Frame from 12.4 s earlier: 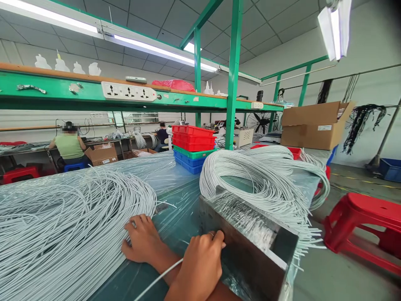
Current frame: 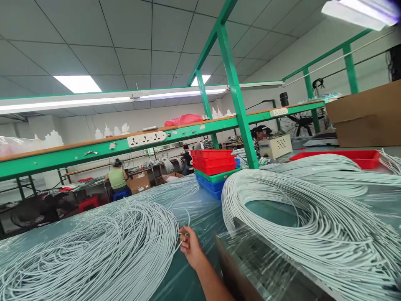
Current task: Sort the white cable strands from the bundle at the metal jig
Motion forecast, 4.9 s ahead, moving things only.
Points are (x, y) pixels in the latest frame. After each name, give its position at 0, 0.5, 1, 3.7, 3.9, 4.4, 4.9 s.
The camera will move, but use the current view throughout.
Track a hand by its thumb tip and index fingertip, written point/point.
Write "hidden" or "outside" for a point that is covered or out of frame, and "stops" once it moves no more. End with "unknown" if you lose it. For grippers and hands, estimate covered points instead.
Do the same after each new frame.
right hand: (181, 226)/(179, 233) (177, 248)/(172, 238) (148, 289)/(146, 268) outside/(123, 296) outside/(122, 296) outside/(123, 295) outside/(122, 297)

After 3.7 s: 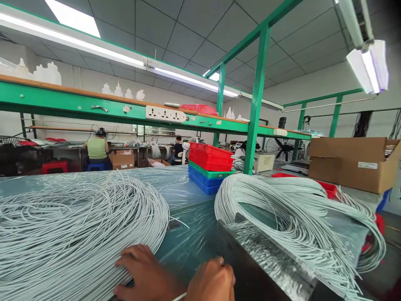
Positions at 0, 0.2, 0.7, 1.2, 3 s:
right hand: outside/(111, 265) outside/(110, 265) (113, 300)/(110, 264) (112, 300)/(110, 266) (110, 287)/(111, 264)

